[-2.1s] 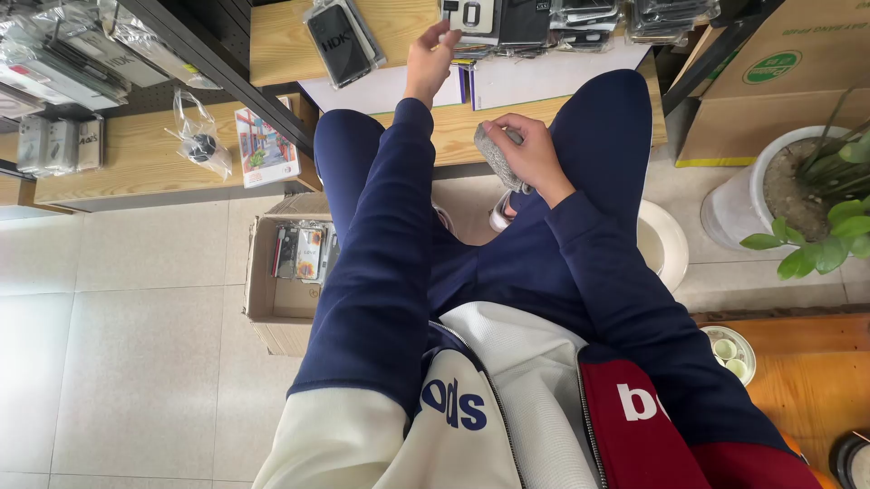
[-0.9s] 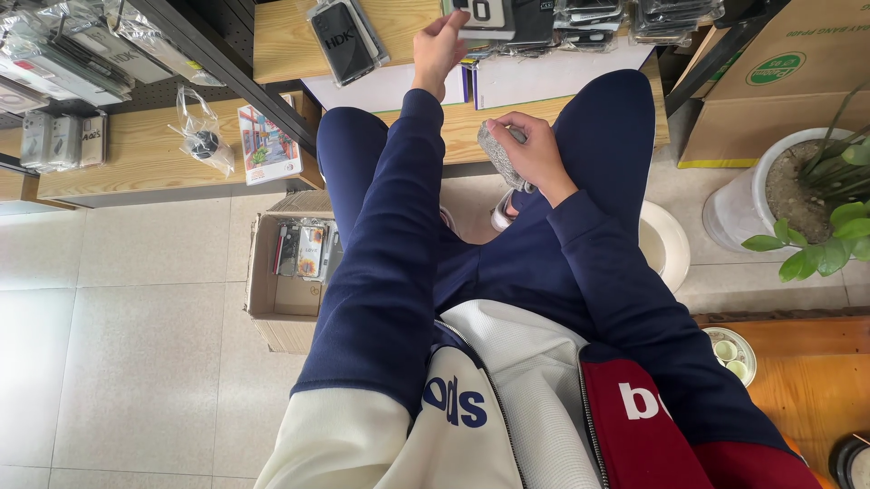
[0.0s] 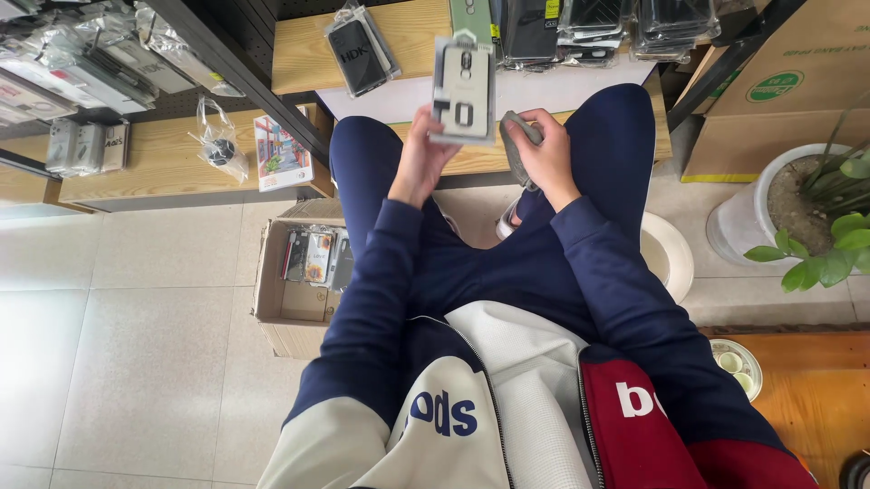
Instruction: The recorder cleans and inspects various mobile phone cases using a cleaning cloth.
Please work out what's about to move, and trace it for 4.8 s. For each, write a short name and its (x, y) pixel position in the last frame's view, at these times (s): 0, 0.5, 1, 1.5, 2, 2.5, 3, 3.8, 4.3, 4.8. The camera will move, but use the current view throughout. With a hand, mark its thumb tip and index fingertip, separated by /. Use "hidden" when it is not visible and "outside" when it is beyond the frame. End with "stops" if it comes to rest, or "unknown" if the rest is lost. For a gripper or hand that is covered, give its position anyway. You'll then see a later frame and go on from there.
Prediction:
gray cleaning cloth: (515, 147) (497, 158) (515, 141) (531, 124) (532, 122) (514, 132) (501, 146) (538, 115) stops
white phone case in clear box: (464, 92) (460, 124) (476, 128) (490, 134) (493, 136) (485, 136) (470, 125) (497, 140) (502, 145) (504, 158)
left hand: (440, 127)/(442, 105) (448, 160)/(439, 126) (455, 167)/(449, 127) (464, 172)/(463, 127) (464, 172)/(464, 130) (457, 168)/(454, 131) (450, 163)/(447, 124) (465, 171)/(467, 130) (472, 173)/(471, 134) (479, 184)/(492, 141)
right hand: (511, 125)/(513, 121) (479, 159)/(478, 149) (491, 141)/(498, 131) (510, 118)/(515, 113) (512, 117)/(517, 110) (495, 133)/(502, 124) (483, 149)/(484, 137) (522, 110)/(524, 103) (520, 114)/(523, 106) (518, 116)/(520, 109)

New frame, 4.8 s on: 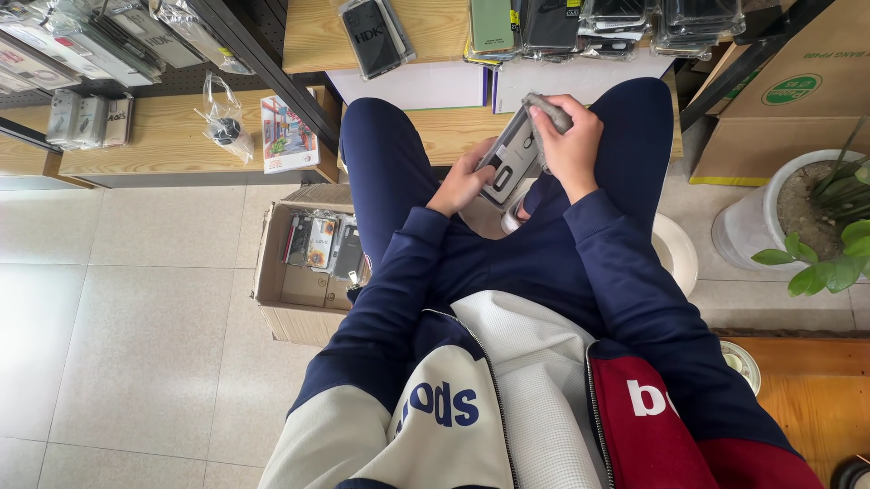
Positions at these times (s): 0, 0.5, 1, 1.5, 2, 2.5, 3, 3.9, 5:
gray cleaning cloth: (548, 114) (546, 113) (538, 118) (536, 118) (514, 139) (522, 136) (510, 149) (555, 108) (514, 138)
white phone case in clear box: (515, 153) (515, 156) (511, 157) (505, 147) (478, 117) (483, 116) (468, 111) (508, 136) (501, 132)
left hand: (489, 179)/(504, 136) (488, 180)/(507, 138) (486, 179)/(504, 138) (473, 127)/(489, 133) (455, 122)/(449, 120) (461, 124)/(473, 129) (441, 127)/(458, 122) (500, 166)/(498, 129) (494, 165)/(493, 137)
right hand: (533, 111)/(535, 104) (529, 108)/(534, 104) (518, 116)/(522, 108) (517, 117)/(522, 106) (495, 142)/(496, 130) (501, 128)/(507, 117) (494, 150)/(492, 137) (540, 100)/(545, 95) (501, 140)/(495, 129)

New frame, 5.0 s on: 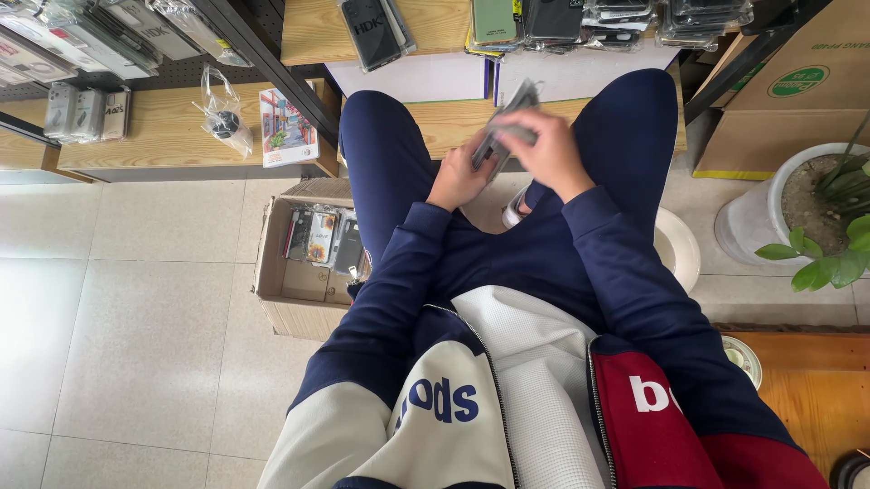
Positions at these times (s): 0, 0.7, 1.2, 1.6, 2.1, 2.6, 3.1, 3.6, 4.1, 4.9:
gray cleaning cloth: (515, 134) (531, 118) (534, 118) (505, 144) (508, 139) (518, 129) (525, 128) (550, 118) (530, 105) (553, 104)
white phone case in clear box: (502, 128) (503, 133) (510, 142) (511, 123) (519, 113) (495, 95) (485, 91) (515, 106) (512, 140) (513, 133)
left hand: (495, 161)/(494, 133) (495, 161)/(496, 134) (491, 162)/(492, 126) (489, 159)/(486, 142) (488, 155)/(485, 137) (482, 136)/(462, 125) (473, 138)/(451, 97) (494, 153)/(491, 128) (491, 140)/(518, 150) (471, 136)/(506, 131)
right hand: (502, 136)/(496, 125) (509, 112)/(515, 102) (520, 116)/(522, 106) (488, 151)/(485, 138) (485, 139)/(485, 127) (499, 133)/(495, 116) (510, 118)/(507, 102) (554, 89)/(541, 80) (511, 106)/(516, 101) (540, 98)/(547, 82)

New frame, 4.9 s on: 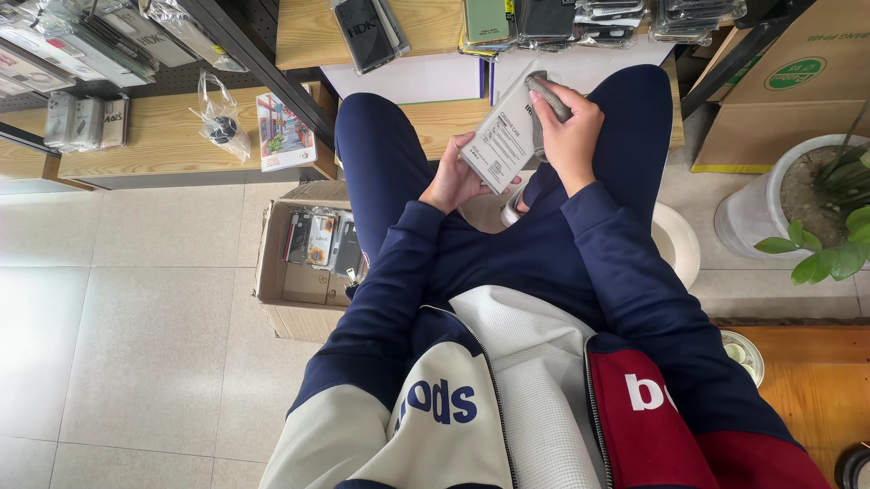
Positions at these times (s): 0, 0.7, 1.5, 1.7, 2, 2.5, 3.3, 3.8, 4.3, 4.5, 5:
gray cleaning cloth: (546, 103) (526, 113) (558, 101) (557, 99) (518, 120) (526, 118) (514, 126) (498, 144) (497, 144) (529, 112) (546, 106)
white phone case in clear box: (508, 133) (503, 134) (494, 110) (496, 112) (487, 107) (499, 130) (491, 126) (496, 115) (478, 110) (491, 114) (492, 117)
left hand: (466, 136)/(502, 131) (474, 144)/(498, 139) (441, 133)/(475, 118) (444, 133)/(482, 121) (441, 121)/(488, 124) (491, 140)/(495, 146) (476, 126)/(489, 132) (453, 117)/(479, 129) (453, 125)/(466, 116) (469, 137)/(470, 117) (458, 139)/(476, 129)
right hand: (534, 97)/(540, 81) (507, 115)/(511, 96) (551, 86)/(555, 81) (548, 84)/(552, 75) (504, 120)/(505, 112) (504, 115)/(506, 107) (494, 121)/(497, 111) (479, 147)/(477, 131) (478, 153)/(476, 139) (510, 110)/(514, 101) (540, 88)/(543, 76)

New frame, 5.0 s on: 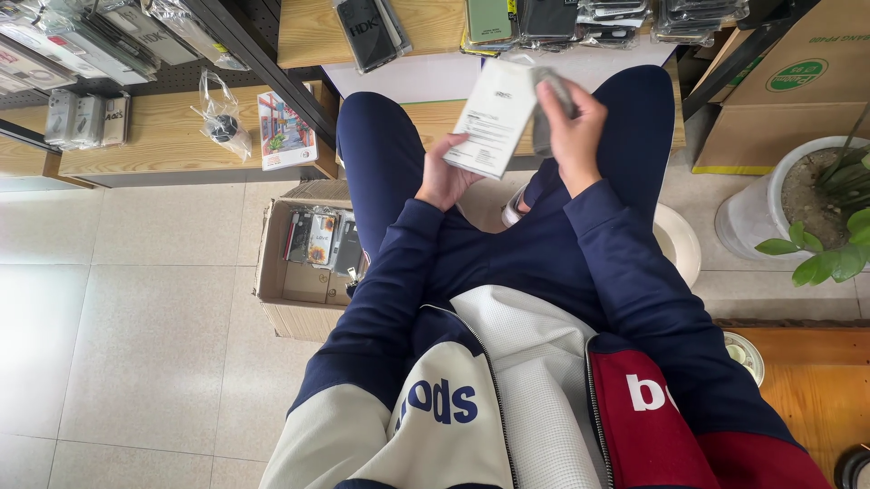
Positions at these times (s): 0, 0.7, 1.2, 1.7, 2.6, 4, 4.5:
gray cleaning cloth: (548, 106) (535, 116) (508, 136) (513, 136) (521, 126) (522, 123) (535, 113)
white phone case in clear box: (493, 117) (440, 107) (443, 104) (449, 101) (507, 141) (492, 138) (501, 150)
left hand: (460, 139)/(477, 130) (459, 129)/(443, 119) (458, 122)/(446, 114) (473, 129)/(454, 115) (503, 173)/(497, 146) (465, 123)/(495, 127) (483, 132)/(508, 144)
right hand: (541, 88)/(545, 76) (521, 93)/(525, 87) (485, 141)/(485, 127) (491, 140)/(492, 128) (503, 128)/(504, 116) (499, 123)/(503, 112) (512, 110)/(517, 105)

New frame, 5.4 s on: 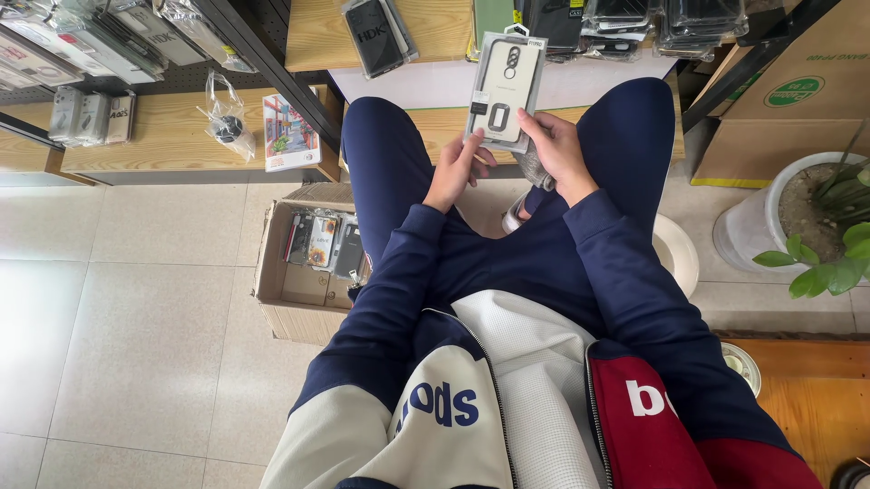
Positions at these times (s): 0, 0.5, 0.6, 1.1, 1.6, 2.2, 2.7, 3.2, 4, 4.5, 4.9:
gray cleaning cloth: (533, 164) (524, 154) (523, 155) (523, 156) (525, 158) (525, 159) (523, 161) (523, 159) (521, 134) (536, 124) (541, 121)
white phone case in clear box: (506, 91) (382, 27) (373, 24) (365, 27) (366, 35) stops
green phone case in plastic sleeve: (493, 15) (493, 15) (493, 15) (493, 15) (493, 15) (493, 15) (512, 20) (510, 25) (476, 115) (496, 127) (497, 132)
left hand: (478, 132)/(488, 141) (384, 57)/(393, 64) (372, 46)/(382, 55) (379, 60)/(351, 40) (486, 56)/(487, 44) (489, 53)/(484, 47) (489, 40)/(484, 26) (501, 39)/(491, 30) (464, 155)/(473, 131) (475, 165)/(490, 133) (470, 161)/(490, 147)
right hand: (513, 114)/(514, 133) (520, 119)/(516, 131) (518, 120)/(515, 128) (518, 124)/(514, 128) (519, 126)/(514, 132) (518, 128)/(513, 134) (514, 130)/(511, 136) (514, 128)/(511, 134) (501, 133)/(500, 122) (518, 122)/(520, 113) (524, 119)/(526, 109)

